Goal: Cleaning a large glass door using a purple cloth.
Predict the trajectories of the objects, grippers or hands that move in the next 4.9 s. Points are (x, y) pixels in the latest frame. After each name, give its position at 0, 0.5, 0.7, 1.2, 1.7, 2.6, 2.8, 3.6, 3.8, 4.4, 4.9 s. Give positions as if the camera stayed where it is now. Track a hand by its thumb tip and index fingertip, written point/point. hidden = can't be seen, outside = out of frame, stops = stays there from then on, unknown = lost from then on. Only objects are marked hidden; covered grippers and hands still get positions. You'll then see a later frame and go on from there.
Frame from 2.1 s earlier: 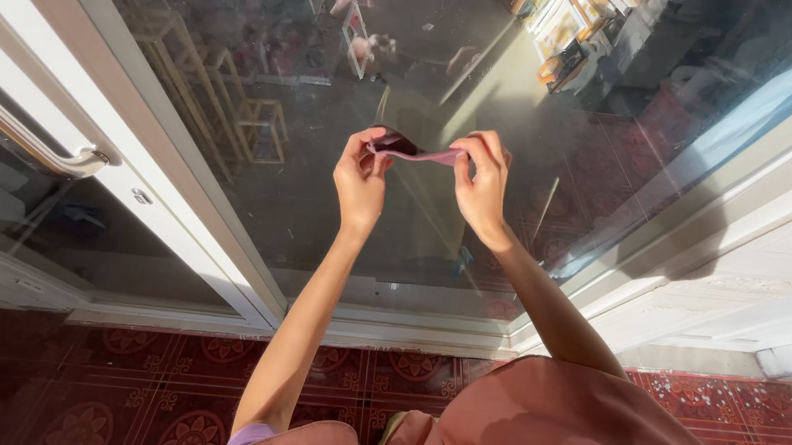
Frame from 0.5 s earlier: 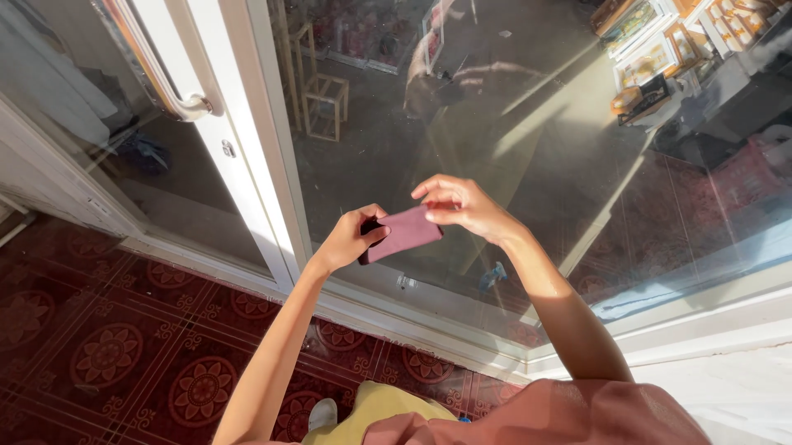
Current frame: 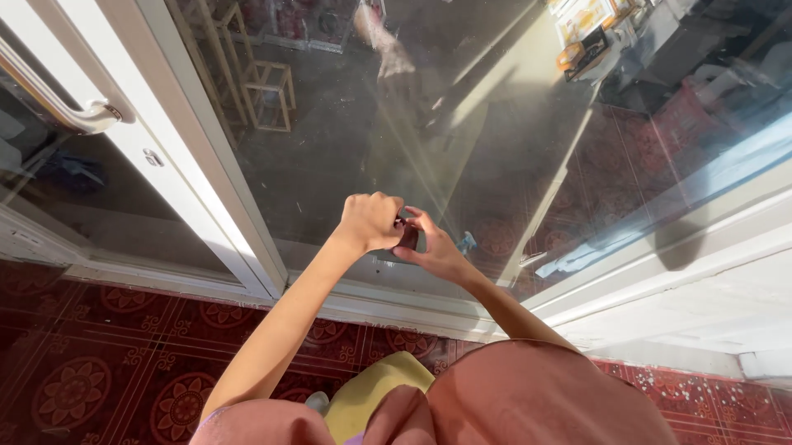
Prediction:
purple cleaning cloth: (407, 234) (473, 128) (500, 65) (451, 144) (500, 25) (514, 171) (500, 205) (519, 208) (559, 172) (589, 172) (661, 107)
left hand: (393, 228)/(387, 222) (421, 130)/(439, 109) (454, 74)/(465, 58) (446, 165)/(446, 133) (473, 73)/(489, 26) (510, 207)/(512, 165) (494, 232)/(500, 196) (508, 234)/(521, 202) (542, 202)/(564, 168) (561, 201)/(588, 169) (622, 148)/(657, 102)
right hand: (399, 248)/(407, 212) (505, 128)/(513, 111) (537, 74)/(540, 62) (448, 179)/(473, 141) (475, 100)/(523, 45) (506, 194)/(531, 165) (501, 229)/(513, 203) (517, 231)/(532, 204) (547, 199)/(570, 175) (572, 188)/(608, 166) (642, 148)/(687, 120)

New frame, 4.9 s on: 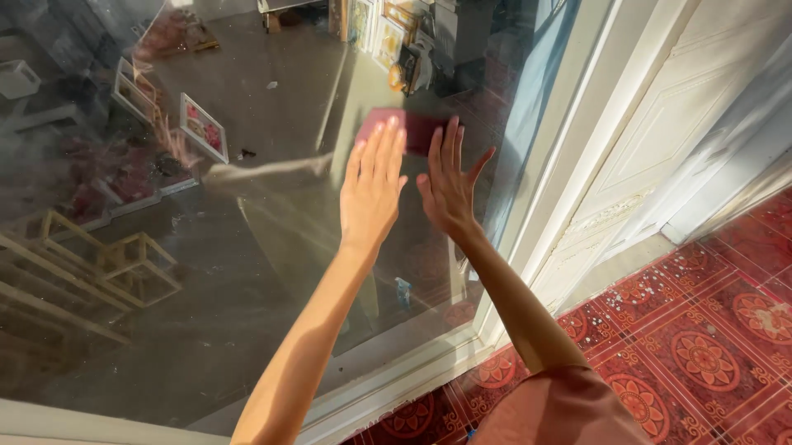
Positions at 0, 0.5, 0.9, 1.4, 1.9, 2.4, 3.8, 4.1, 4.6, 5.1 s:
purple cleaning cloth: (408, 131) (432, 256) (505, 160) (475, 245) (571, 78) (485, 261) (595, 90) (542, 234) (554, 182) (505, 262)
left hand: (404, 179)/(397, 133) (426, 290)/(427, 252) (489, 201)/(498, 159) (468, 272)/(481, 239) (541, 132)/(560, 81) (469, 288)/(488, 257) (578, 134)/(598, 98) (526, 258)/(543, 230) (543, 218)/(559, 186) (499, 289)/(511, 265)
right hand: (420, 170)/(440, 128) (427, 272)/(443, 242) (499, 190)/(527, 158) (465, 264)/(487, 231) (562, 135)/(595, 90) (473, 276)/(494, 252) (516, 205)/(561, 184) (493, 257)/(532, 241) (496, 227)/(535, 212) (480, 288)/(497, 274)

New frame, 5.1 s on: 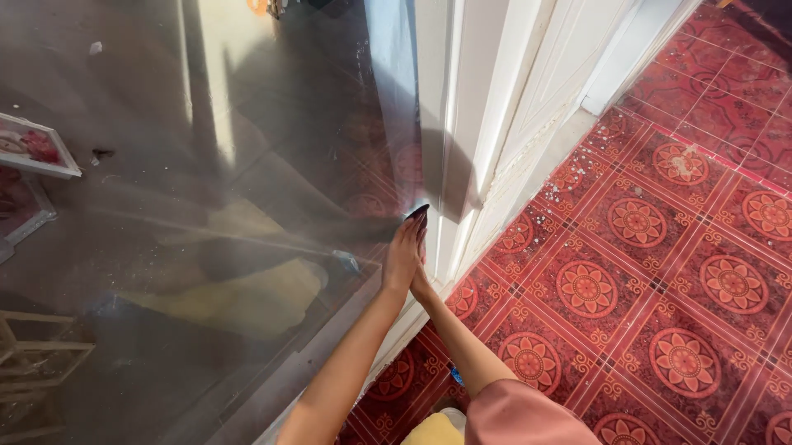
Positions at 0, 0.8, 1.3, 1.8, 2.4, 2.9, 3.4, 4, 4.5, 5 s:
purple cleaning cloth: (418, 214) (401, 196) (174, 349) (174, 266) (86, 433) outside outside outside outside outside
left hand: (417, 249)/(423, 219) (401, 234)/(401, 201) (196, 362)/(182, 345) (211, 306)/(177, 285) (141, 428)/(91, 434) outside outside outside outside outside
right hand: (400, 251)/(415, 227) (382, 245)/(395, 217) (208, 354)/(196, 319) (191, 284)/(181, 245) (133, 427)/(78, 421) outside outside outside outside outside

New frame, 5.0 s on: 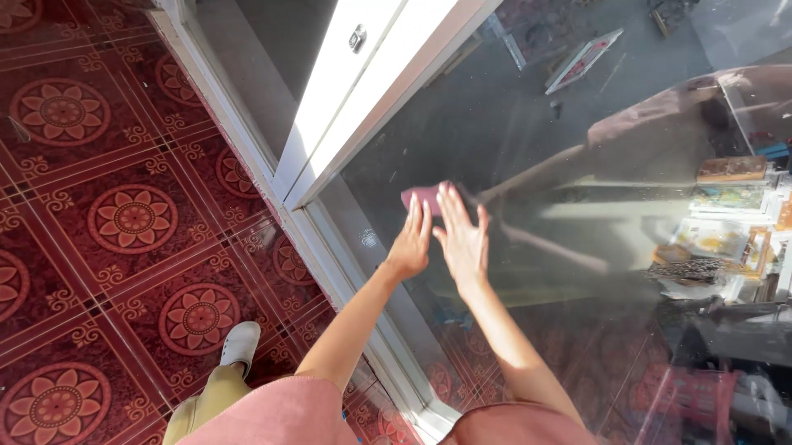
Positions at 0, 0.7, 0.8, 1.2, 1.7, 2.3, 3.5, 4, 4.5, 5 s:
purple cleaning cloth: (427, 199) (476, 124) (449, 188) (543, 191) (493, 233) (702, 99) (425, 110) (450, 97) (381, 150) (457, 97)
left hand: (423, 246)/(428, 202) (464, 175)/(467, 127) (445, 229)/(450, 192) (502, 232)/(531, 187) (480, 263)/(495, 235) (621, 158)/(663, 106) (421, 168)/(419, 108) (427, 160)/(429, 99) (392, 178)/(379, 144) (441, 151)/(433, 96)
right hand: (438, 225)/(443, 189) (464, 166)/(496, 123) (451, 223)/(465, 185) (535, 227)/(576, 193) (495, 269)/(512, 239) (647, 149)/(714, 118) (446, 137)/(452, 97) (442, 130)/(470, 91) (387, 177)/(390, 143) (444, 134)/(469, 97)

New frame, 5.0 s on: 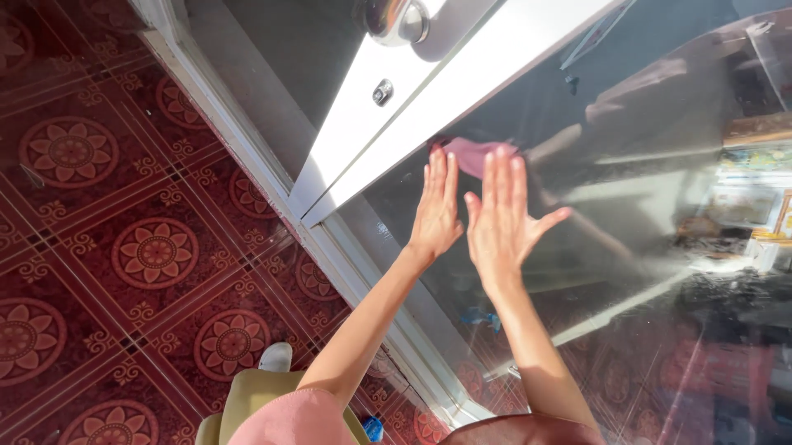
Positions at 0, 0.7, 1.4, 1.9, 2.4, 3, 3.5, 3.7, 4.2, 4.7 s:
purple cleaning cloth: (474, 156) (698, 178) (670, 181) outside outside (768, 86) outside outside outside hidden
left hand: (460, 207)/(448, 157) (610, 203)/(696, 164) (592, 186)/(658, 164) outside outside (689, 128)/(784, 67) outside outside (791, 43)/outside unknown
right hand: (464, 196)/(488, 158) (673, 233)/(728, 197) (640, 222)/(685, 191) outside outside (694, 143)/(781, 99) unknown

